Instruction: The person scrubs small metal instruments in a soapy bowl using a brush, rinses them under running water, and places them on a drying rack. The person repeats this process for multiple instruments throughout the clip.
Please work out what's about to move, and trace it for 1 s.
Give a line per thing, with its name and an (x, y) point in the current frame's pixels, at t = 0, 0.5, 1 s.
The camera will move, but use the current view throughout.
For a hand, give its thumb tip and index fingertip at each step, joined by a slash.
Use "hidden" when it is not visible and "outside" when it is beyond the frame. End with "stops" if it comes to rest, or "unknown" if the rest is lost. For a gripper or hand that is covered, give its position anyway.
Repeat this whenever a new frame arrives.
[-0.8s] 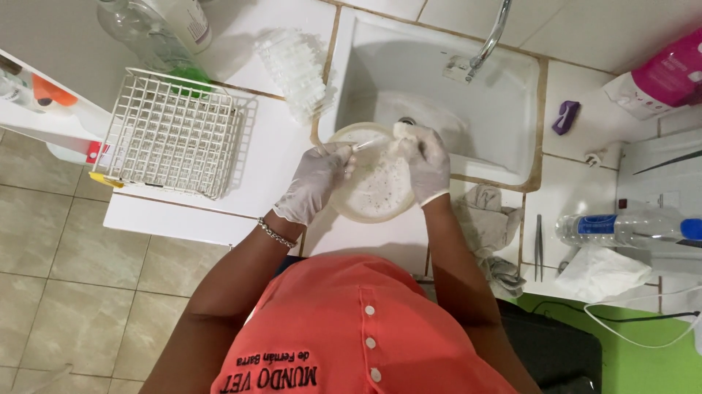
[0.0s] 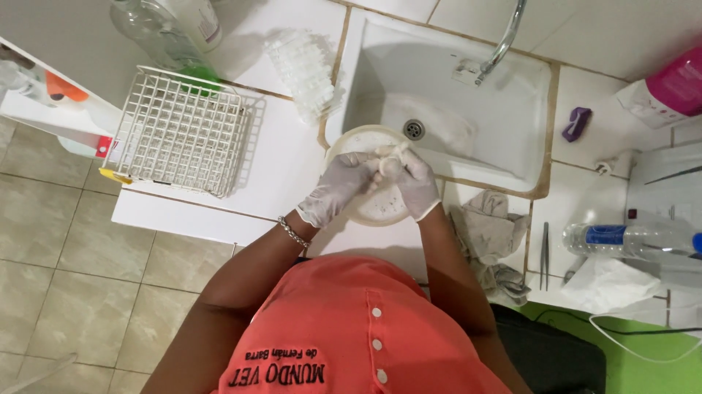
left hand: (376, 162)/(380, 163) (351, 146)/(356, 136) (313, 94)/(308, 81)
right hand: (380, 159)/(385, 164) (383, 180)/(398, 163) (372, 182)/(383, 168)

